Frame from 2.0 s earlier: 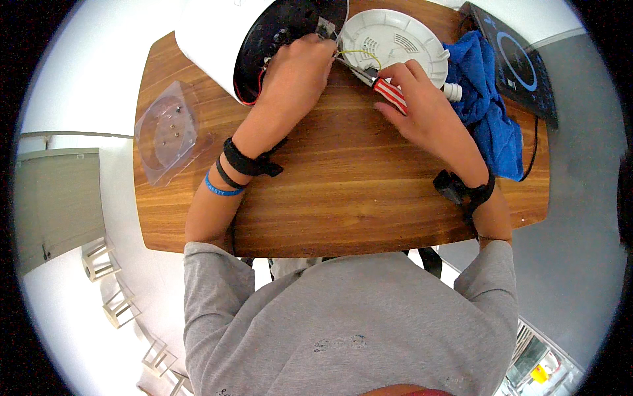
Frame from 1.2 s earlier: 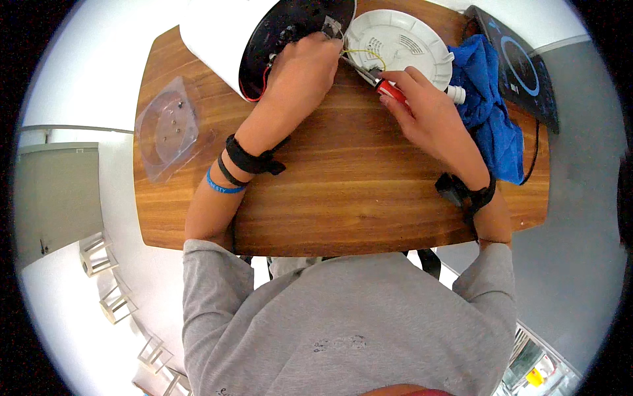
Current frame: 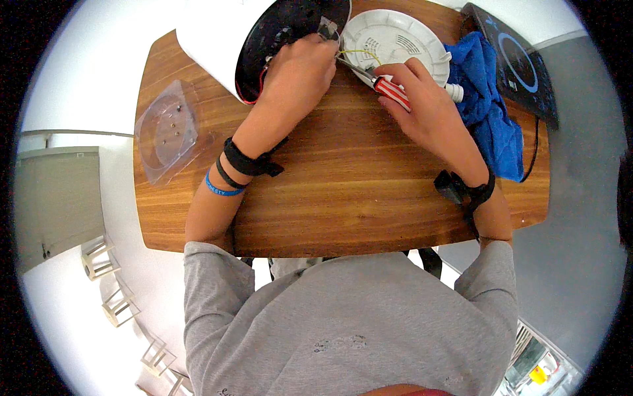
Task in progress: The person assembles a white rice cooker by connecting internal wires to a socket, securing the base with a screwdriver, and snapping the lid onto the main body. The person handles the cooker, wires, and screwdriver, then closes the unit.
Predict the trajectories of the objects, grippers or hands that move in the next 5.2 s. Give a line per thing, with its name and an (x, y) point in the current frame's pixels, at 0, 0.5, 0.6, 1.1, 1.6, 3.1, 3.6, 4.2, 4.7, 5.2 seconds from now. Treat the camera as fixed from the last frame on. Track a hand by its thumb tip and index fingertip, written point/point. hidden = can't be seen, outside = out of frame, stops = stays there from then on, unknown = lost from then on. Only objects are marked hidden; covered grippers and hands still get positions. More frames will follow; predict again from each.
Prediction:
white rice cooker body: (255, 39) (255, 39) (254, 39) (255, 38) (254, 39) (253, 39) (254, 38) (252, 37) (252, 19) (253, 34)
red and white screwdriver: (386, 88) (385, 88) (385, 89) (384, 89) (383, 87) (384, 88) (386, 113) (379, 127) (385, 130) (385, 130)
left hand: (331, 60)/(331, 52) (330, 59)/(330, 51) (330, 59)/(329, 51) (330, 59)/(330, 51) (329, 61)/(329, 52) (326, 61)/(327, 53) (330, 62)/(329, 52) (326, 60)/(326, 48) (338, 65)/(344, 46) (231, 86)/outside
right hand: (385, 98)/(380, 73) (384, 98)/(379, 72) (384, 99)/(380, 72) (381, 97)/(380, 74) (382, 95)/(384, 75) (381, 94)/(381, 74) (393, 124)/(384, 103) (387, 137)/(377, 118) (436, 104)/(436, 85) (457, 72)/(458, 53)

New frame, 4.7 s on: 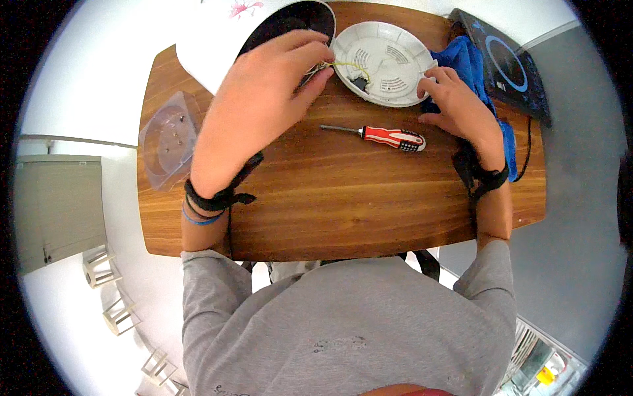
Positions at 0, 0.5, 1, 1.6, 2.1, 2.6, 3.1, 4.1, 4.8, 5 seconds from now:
white rice cooker body: (247, 36) (249, 49) (268, 23) (265, 4) (264, 3) (270, 5) (264, 5) (264, 3) stops
round white vented base cover: (384, 64) (391, 57) (381, 64) (306, 43) (289, 44) (287, 45) (286, 47) (283, 47) stops
left hand: (325, 75)/(331, 57) (230, 97)/(235, 15) (233, 64)/outside (253, 30)/outside (270, 65)/outside (253, 72)/(235, 5) (247, 66)/(225, 8) (247, 74)/(229, 4) (245, 60)/(232, 4) (246, 71)/(233, 4)
right hand: (425, 108)/(424, 90) (442, 76)/(441, 57) (423, 71)/(425, 43) (341, 39)/outside (315, 38)/outside (328, 39)/outside (338, 48)/(342, 5) (337, 47)/(346, 12) (336, 42)/(345, 7) (339, 42)/(347, 5)

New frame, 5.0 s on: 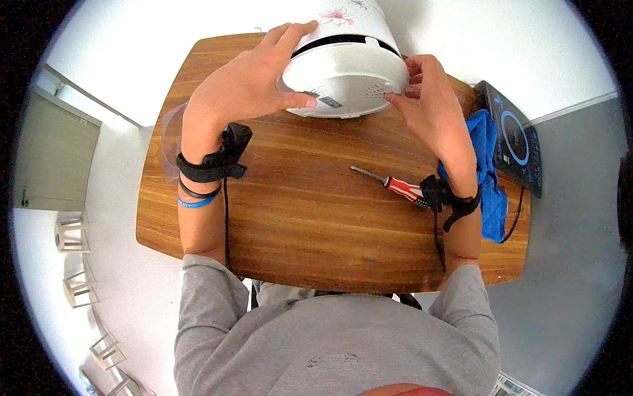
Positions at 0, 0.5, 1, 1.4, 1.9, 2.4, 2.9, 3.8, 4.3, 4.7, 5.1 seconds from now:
white rice cooker body: (341, 32) (343, 32) (344, 31) (343, 31) (349, 31) (349, 30) (353, 28) (373, 34) stops
round white vented base cover: (345, 80) (348, 79) (347, 78) (347, 79) (351, 77) (351, 76) (359, 74) (370, 79) (374, 78) stops
left hand: (303, 94)/(314, 25) (303, 99)/(325, 24) (306, 103)/(322, 25) (307, 103)/(320, 24) (326, 86)/(320, 26) (332, 99)/(332, 22) (320, 87)/(319, 18) (336, 68)/(356, 26) (352, 65)/(346, 19) (356, 65)/(339, 18) (367, 66)/(351, 18)
right hand: (389, 95)/(407, 63) (392, 92)/(409, 65) (384, 87)/(388, 39) (384, 86)/(386, 42) (386, 76)/(403, 31) (369, 91)/(397, 31) (385, 86)/(403, 28) (396, 85)/(429, 46) (408, 76)/(412, 36) (400, 79)/(412, 36) (395, 77)/(413, 35)

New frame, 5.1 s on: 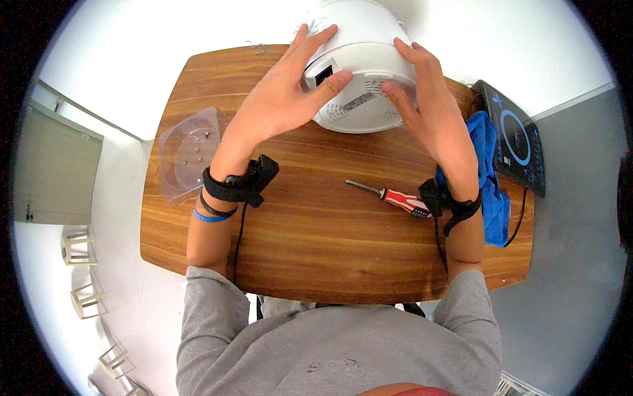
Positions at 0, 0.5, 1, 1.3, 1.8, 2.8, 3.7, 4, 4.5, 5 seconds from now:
white rice cooker body: (356, 45) (356, 43) (358, 41) (358, 37) (332, 37) (366, 49) (341, 55) (331, 72) (354, 83) (352, 86)
round white vented base cover: (362, 90) (360, 90) (362, 86) (358, 83) (342, 91) (366, 96) (340, 103) (339, 126) (371, 142) (368, 142)
left hand: (351, 79)/(333, 28) (342, 71)/(331, 28) (329, 87)/(311, 29) (316, 80)/(310, 35) (348, 91)/(359, 38) (328, 103)/(333, 25) (311, 97)/(328, 24) (303, 133)/(324, 48) (341, 144)/(373, 75) (340, 145)/(373, 75)
right hand: (383, 87)/(399, 41) (381, 84)/(396, 40) (389, 80)/(407, 32) (391, 83)/(417, 47) (373, 119)/(395, 67) (398, 97)/(422, 34) (359, 109)/(392, 42) (376, 119)/(393, 50) (401, 108)/(396, 63) (403, 108)/(402, 65)

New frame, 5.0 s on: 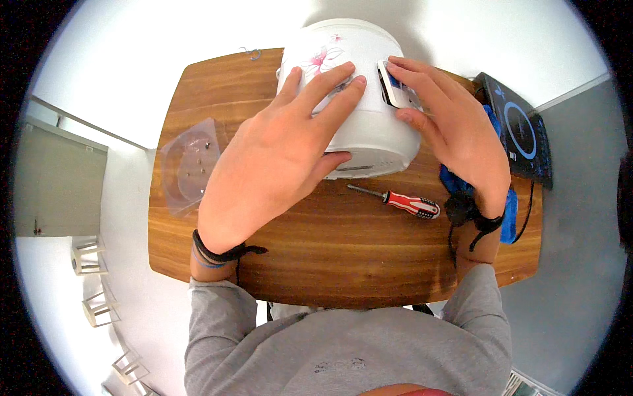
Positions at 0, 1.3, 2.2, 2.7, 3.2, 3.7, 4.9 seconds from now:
white rice cooker body: (344, 93) (341, 97) (317, 93) (320, 94) (313, 95) stops
round white vented base cover: (364, 150) (364, 152) (329, 148) (320, 150) (314, 149) stops
left hand: (335, 155)/(365, 80) (333, 152)/(358, 78) (308, 156)/(309, 64) (293, 157)/(290, 55) (281, 154)/(277, 58) (296, 154)/(287, 58) (289, 97)/(297, 49)
right hand: (400, 112)/(395, 67) (389, 120)/(387, 71) (354, 156)/(356, 59) (344, 150)/(356, 63) (339, 168)/(343, 58) (347, 158)/(348, 60) (349, 106)/(339, 74)

